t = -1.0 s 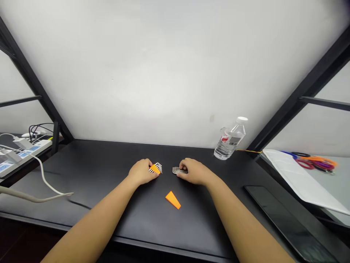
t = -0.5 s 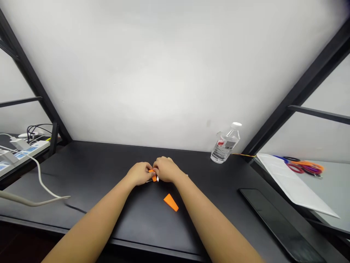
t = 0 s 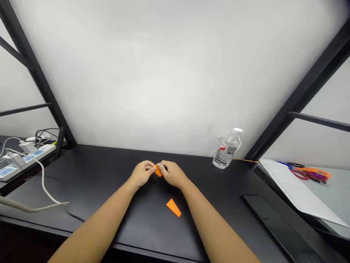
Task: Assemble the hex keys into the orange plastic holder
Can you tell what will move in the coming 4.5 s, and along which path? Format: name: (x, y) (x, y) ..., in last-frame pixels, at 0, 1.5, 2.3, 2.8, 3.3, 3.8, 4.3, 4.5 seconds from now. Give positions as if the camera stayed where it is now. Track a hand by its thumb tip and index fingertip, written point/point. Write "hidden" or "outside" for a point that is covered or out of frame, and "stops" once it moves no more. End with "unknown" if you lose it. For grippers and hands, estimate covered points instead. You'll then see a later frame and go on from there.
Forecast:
orange plastic hex key holder: (158, 171) (148, 161) (151, 169) (147, 166) (145, 166) stops
bunch of silver hex keys: (161, 167) (147, 190) (147, 190) (148, 193) (146, 190) (144, 183) (151, 178) (151, 173)
left hand: (157, 167)/(155, 168) (148, 160)/(149, 161) (151, 167)/(151, 168) (147, 166)/(147, 167) stops
right hand: (158, 164)/(162, 172) (150, 174)/(154, 176) (166, 156)/(166, 161) (155, 185)/(157, 190) (144, 190)/(156, 196) (150, 187)/(154, 185) (159, 181)/(158, 175) (159, 174)/(157, 168)

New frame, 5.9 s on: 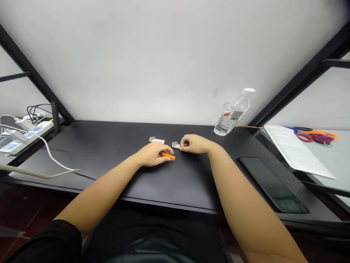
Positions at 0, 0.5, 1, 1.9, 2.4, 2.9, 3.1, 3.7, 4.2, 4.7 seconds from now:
orange plastic hex key holder: (168, 156) (158, 140) (159, 140) (157, 137) (159, 139) stops
tiny silver hex key: hidden hidden hidden hidden (180, 147) (169, 136) (166, 138) stops
left hand: (169, 159)/(171, 154) (160, 142)/(164, 139) (160, 141)/(165, 138) (160, 138)/(161, 135) (161, 140)/(163, 138) (162, 141)/(164, 139) (162, 141)/(165, 140) (161, 139)/(162, 137) (161, 140)/(163, 139) (162, 141)/(164, 139)
right hand: (182, 149)/(183, 149) (171, 132)/(172, 129) (167, 133)/(168, 131) (180, 145)/(185, 143) (180, 148)/(184, 148) (169, 134)/(172, 134) (166, 137)/(169, 137) (166, 138)/(162, 134) (179, 148)/(184, 145) (176, 140)/(180, 141)

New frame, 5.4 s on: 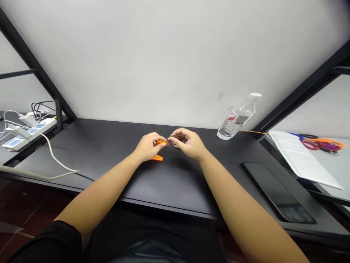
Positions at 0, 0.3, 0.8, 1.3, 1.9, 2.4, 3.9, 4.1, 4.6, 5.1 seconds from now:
right hand: (170, 139)/(172, 138) (170, 139)/(171, 139) (171, 139)/(167, 128) (169, 143)/(165, 135) (167, 144)/(168, 145) (181, 149)/(186, 145) (171, 136)/(166, 137) (168, 141)/(164, 144) (180, 150)/(186, 147) (179, 146)/(184, 147)

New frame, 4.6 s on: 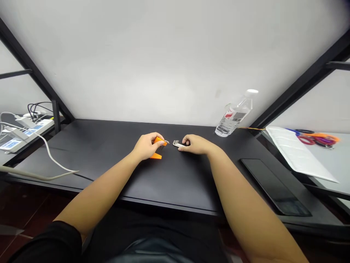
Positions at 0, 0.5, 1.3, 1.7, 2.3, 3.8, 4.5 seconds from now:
medium silver hex key: hidden (180, 144) (169, 137) (166, 138) (165, 141) hidden hidden
right hand: (178, 148)/(184, 145) (177, 144)/(182, 145) (171, 135)/(168, 136) (171, 136)/(166, 138) (176, 145)/(180, 142) (167, 138)/(167, 136) (172, 130)/(171, 130)

